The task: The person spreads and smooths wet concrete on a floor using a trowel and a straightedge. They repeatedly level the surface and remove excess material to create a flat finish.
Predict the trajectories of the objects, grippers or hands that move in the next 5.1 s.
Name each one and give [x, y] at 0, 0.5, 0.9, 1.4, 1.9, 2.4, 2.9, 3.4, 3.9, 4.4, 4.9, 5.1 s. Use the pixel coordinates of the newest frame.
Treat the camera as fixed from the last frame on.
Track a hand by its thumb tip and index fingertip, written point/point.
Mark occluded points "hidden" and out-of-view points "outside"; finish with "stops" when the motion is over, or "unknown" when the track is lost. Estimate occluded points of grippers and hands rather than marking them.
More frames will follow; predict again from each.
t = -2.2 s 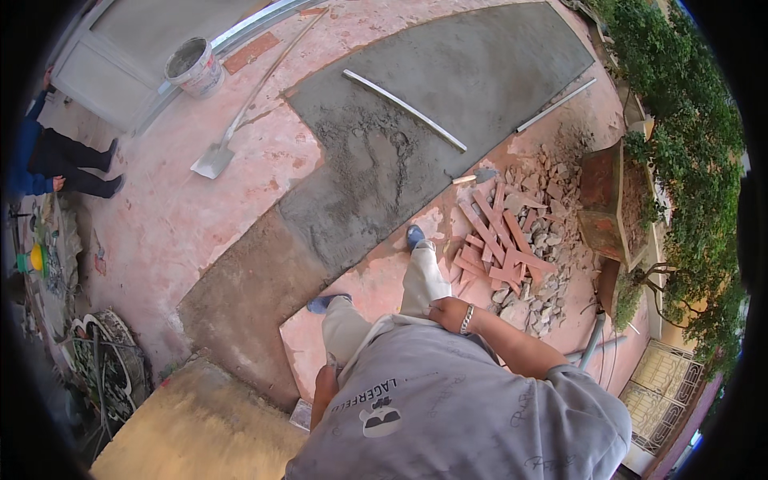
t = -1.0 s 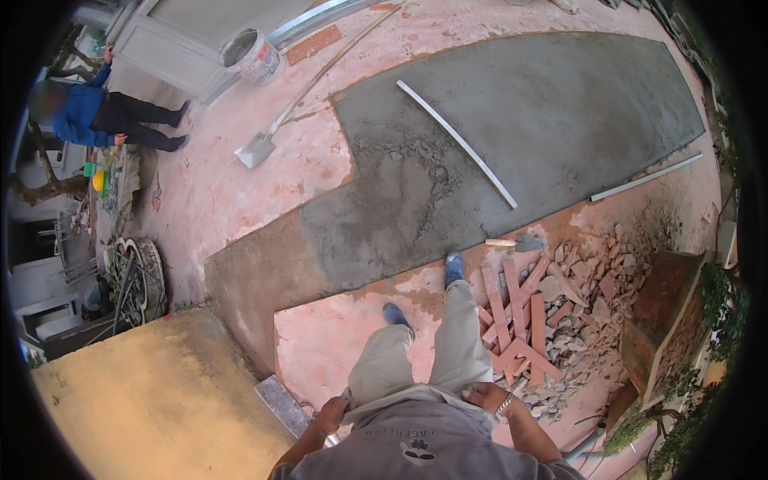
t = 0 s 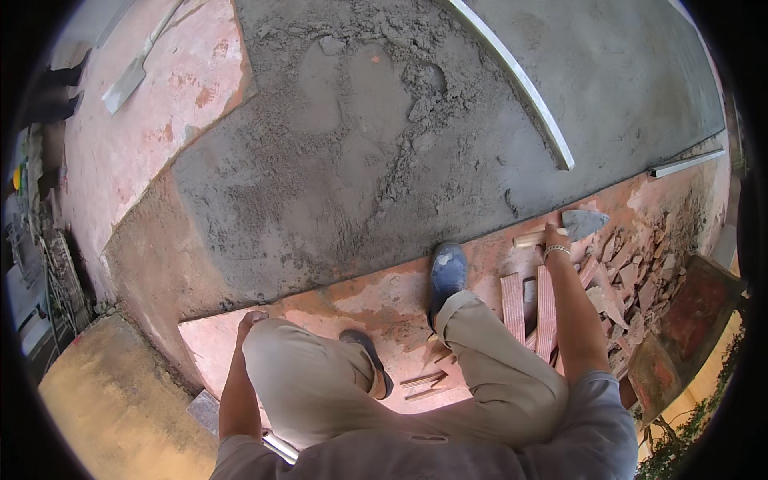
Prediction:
pointed steel trowel with wooden handle: [565, 228] [477, 121] [414, 191] [335, 263] [432, 234] [498, 208] [399, 142] [374, 139] [318, 187] [379, 132] [383, 86] [369, 125]
left hand: [266, 315]/[263, 319] [285, 317]/[272, 318] [287, 317]/[269, 316] [288, 318]/[263, 314] [281, 318]/[263, 314] [274, 307]/[254, 301] [243, 311]/[224, 292] [261, 318]/[236, 302] [277, 323]/[248, 310] [291, 325]/[258, 314] [298, 325]/[263, 315] [299, 324]/[262, 315]
right hand: [548, 220]/[546, 232] [482, 160]/[492, 151] [432, 222]/[439, 212] [351, 283]/[370, 275] [430, 252]/[446, 254] [496, 211]/[490, 225] [409, 149]/[404, 169] [380, 143]/[379, 164] [325, 191]/[346, 193] [378, 157]/[393, 145] [370, 138]/[387, 128] [373, 156]/[388, 146]

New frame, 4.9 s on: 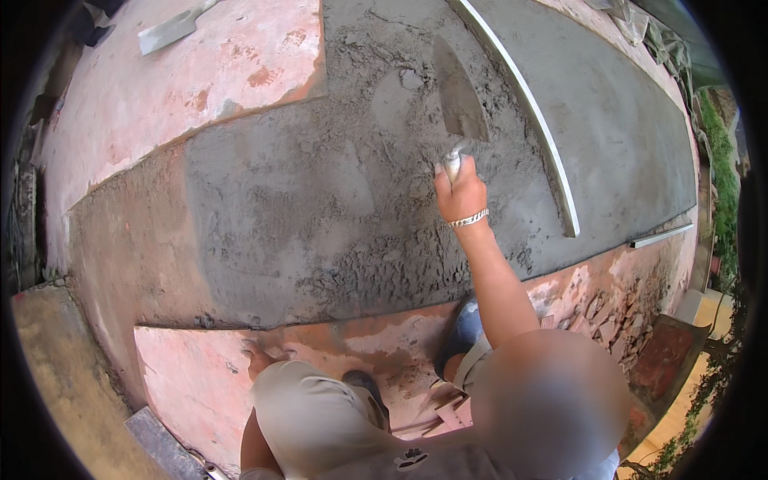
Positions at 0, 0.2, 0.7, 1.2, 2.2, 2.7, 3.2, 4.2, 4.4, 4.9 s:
pointed steel trowel with wooden handle: [463, 134] [433, 166] [440, 164] [514, 125] [443, 54] [378, 38] [398, 91] [340, 60] [337, 84] [317, 93]
right hand: [438, 178]/[452, 173] [428, 196]/[442, 191] [430, 195]/[446, 189] [502, 143]/[515, 143] [449, 81]/[459, 74] [395, 55]/[395, 52] [424, 107]/[422, 99] [356, 74]/[364, 65] [356, 84]/[362, 75] [331, 93]/[342, 84]

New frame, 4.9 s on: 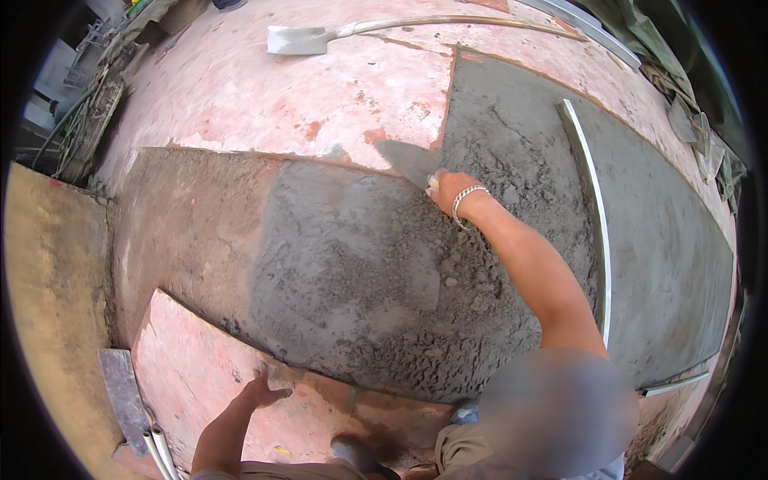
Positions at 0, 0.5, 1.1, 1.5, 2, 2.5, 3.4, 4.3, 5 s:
pointed steel trowel with wooden handle: [425, 176] [416, 178] [407, 145] [372, 119] [349, 137] [351, 157] [390, 129] [401, 163] [402, 150]
right hand: [438, 183]/[449, 176] [426, 186]/[438, 178] [395, 165]/[408, 159] [372, 162]/[386, 141] [356, 182]/[370, 166] [360, 187]/[375, 172] [386, 151]/[401, 147] [411, 190]/[425, 179] [399, 167]/[410, 164]

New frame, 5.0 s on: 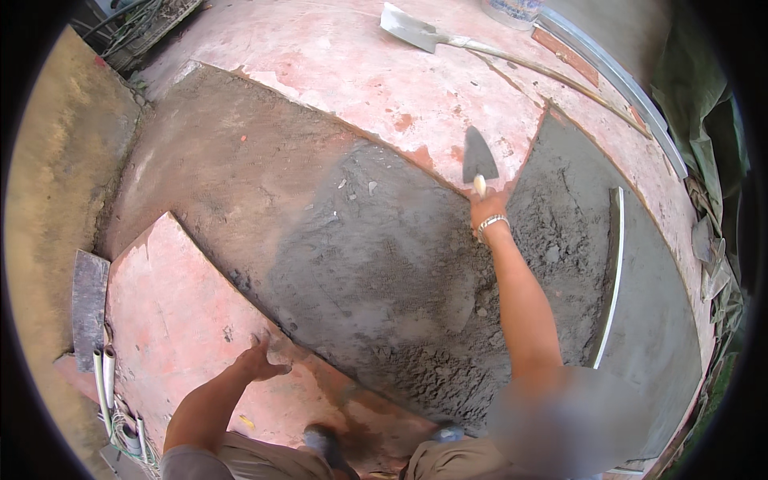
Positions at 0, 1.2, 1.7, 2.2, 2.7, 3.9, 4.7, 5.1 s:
pointed steel trowel with wooden handle: [480, 176] [544, 279] [486, 316] [475, 287] [514, 269] [569, 288] [580, 307] [563, 336]
left hand: [289, 373]/[262, 332] [283, 375]/[258, 333] [285, 372]/[259, 331] [285, 372]/[259, 332] [280, 373]/[256, 328] [280, 346]/[261, 308] [455, 257]/[442, 216] [465, 209]/[462, 181]
right hand: [473, 191]/[481, 192] [535, 309]/[548, 302] [479, 361]/[490, 343] [489, 312]/[501, 303] [522, 288]/[530, 286] [566, 308]/[570, 309] [579, 316]/[574, 324] [563, 347]/[558, 353]

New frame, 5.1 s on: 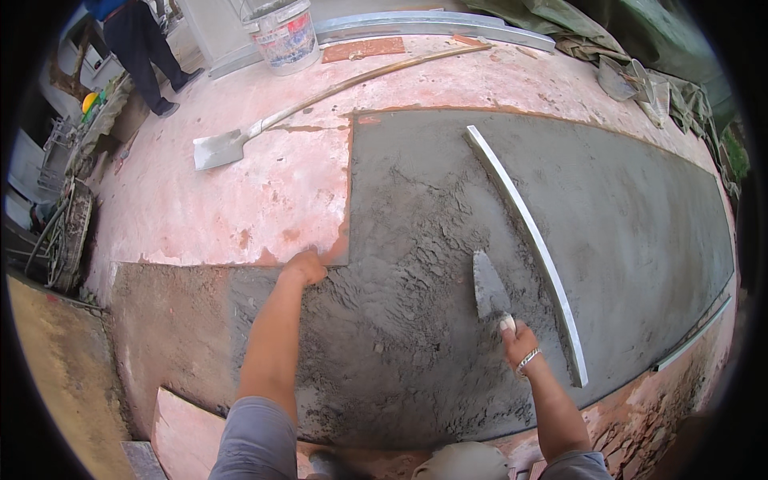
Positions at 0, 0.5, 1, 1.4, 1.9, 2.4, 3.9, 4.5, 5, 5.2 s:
pointed steel trowel with wooden handle: [498, 310] [391, 176] [373, 139] [371, 152] [373, 200] [380, 260] [383, 248] [398, 312] [375, 243] [380, 268]
right hand: [501, 322]/[508, 326] [400, 192]/[410, 177] [375, 146]/[384, 139] [377, 158]/[384, 158] [382, 207]/[388, 207] [392, 274]/[400, 254] [381, 263]/[393, 268] [403, 329]/[419, 322] [369, 261]/[385, 260] [378, 289]/[394, 285]

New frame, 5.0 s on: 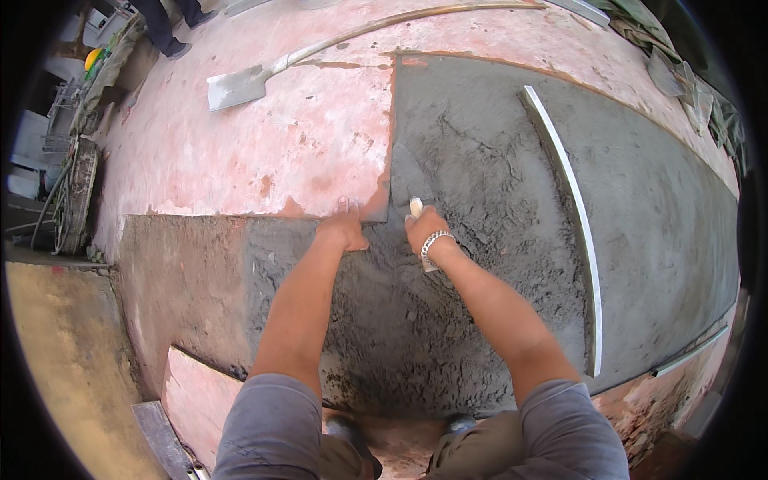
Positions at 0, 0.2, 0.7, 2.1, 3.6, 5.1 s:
pointed steel trowel with wooden handle: [415, 198] [419, 227] [472, 212] [438, 202] [491, 334] [491, 334]
long aluminium straightedge: [580, 216] [580, 216] [580, 216] [580, 216] [580, 216] [357, 214]
left hand: [362, 244]/[352, 203] [363, 244]/[351, 203] [361, 245]/[349, 201] [363, 247]/[351, 203] [359, 243]/[347, 198] [235, 377]/[249, 96]
right hand: [410, 219]/[426, 219] [417, 252]/[433, 247] [482, 240]/[495, 236] [443, 221]/[456, 226] [531, 334]/[542, 335] [544, 319]/[544, 302]

